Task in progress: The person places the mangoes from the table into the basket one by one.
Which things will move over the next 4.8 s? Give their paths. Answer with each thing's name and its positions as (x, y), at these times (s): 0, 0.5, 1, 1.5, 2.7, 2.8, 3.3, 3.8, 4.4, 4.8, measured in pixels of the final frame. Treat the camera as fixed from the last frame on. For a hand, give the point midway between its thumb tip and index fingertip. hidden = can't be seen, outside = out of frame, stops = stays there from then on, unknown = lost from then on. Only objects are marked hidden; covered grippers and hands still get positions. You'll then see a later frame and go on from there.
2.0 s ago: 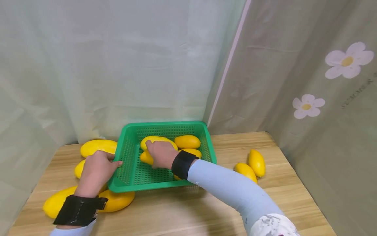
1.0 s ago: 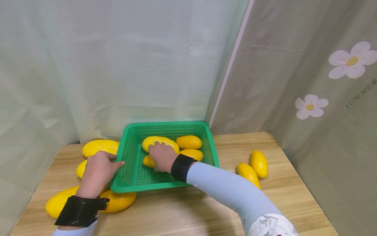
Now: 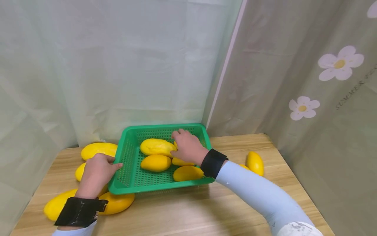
small orange-yellow mango: (255, 164) (255, 164) hidden hidden (252, 162) (252, 161) (240, 149) (222, 141) (181, 143) (154, 166)
right hand: (165, 146) (195, 132) (221, 137) (235, 146) (239, 159) (239, 158) (228, 147) (210, 137) (169, 144) (146, 168)

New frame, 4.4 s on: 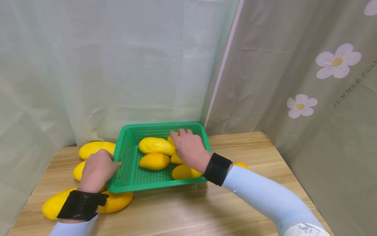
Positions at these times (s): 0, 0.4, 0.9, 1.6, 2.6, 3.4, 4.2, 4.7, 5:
small orange-yellow mango: (180, 142) (153, 165) (153, 172) (153, 173) (153, 177) (157, 176) stops
small orange-yellow mango: (242, 168) (242, 168) (242, 168) (242, 168) (242, 168) (242, 168) (242, 168) (247, 178) (246, 176)
right hand: (168, 142) (145, 166) (141, 174) (141, 175) (144, 175) (179, 150) (227, 161) (233, 176) (235, 178)

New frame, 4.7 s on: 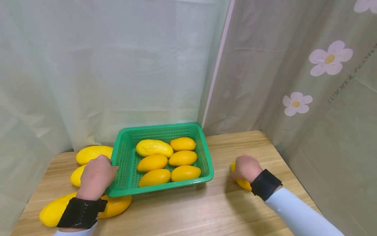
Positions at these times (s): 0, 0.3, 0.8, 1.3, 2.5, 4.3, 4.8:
small orange-yellow mango: (242, 176) (242, 175) (240, 174) (236, 166) (193, 132) (182, 135) (177, 135)
right hand: (231, 175) (234, 177) (233, 176) (227, 167) (186, 134) (174, 134) (176, 134)

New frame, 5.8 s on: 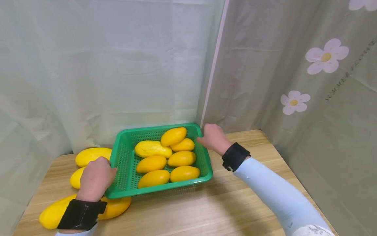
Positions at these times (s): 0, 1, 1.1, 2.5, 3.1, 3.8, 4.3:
large long yellow mango: (60, 209) (60, 209) (60, 209) (77, 206) (76, 205) (56, 193) (88, 159)
left hand: (105, 173) (105, 167) (100, 165) (64, 203) (61, 215) (43, 195) (78, 163)
right hand: (195, 139) (197, 146) stops

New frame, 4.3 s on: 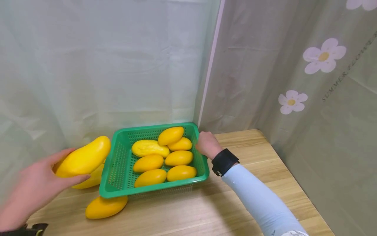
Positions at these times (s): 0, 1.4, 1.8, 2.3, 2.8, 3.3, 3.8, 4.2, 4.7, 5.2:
large long yellow mango: (82, 159) (138, 138) (138, 138) (138, 137) (137, 137) (134, 137) stops
large long yellow mango: (88, 180) (88, 180) (88, 180) (88, 180) (88, 180) (88, 180) (88, 180) (88, 180) (88, 180) (80, 176)
left hand: (73, 162) (129, 138) (130, 138) (129, 138) (124, 137) (93, 130) (84, 163) (87, 173) (87, 180) (80, 179)

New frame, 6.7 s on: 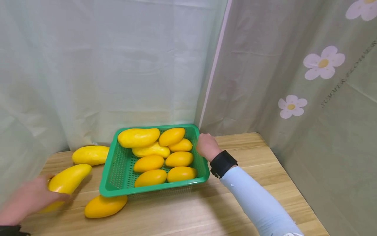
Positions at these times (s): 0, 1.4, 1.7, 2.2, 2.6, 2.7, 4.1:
large long yellow mango: (65, 186) (132, 144) (139, 147) (141, 153) (140, 156) (140, 157) (137, 158)
left hand: (51, 190) (122, 146) (128, 149) (130, 153) (129, 157) (130, 157) (121, 153)

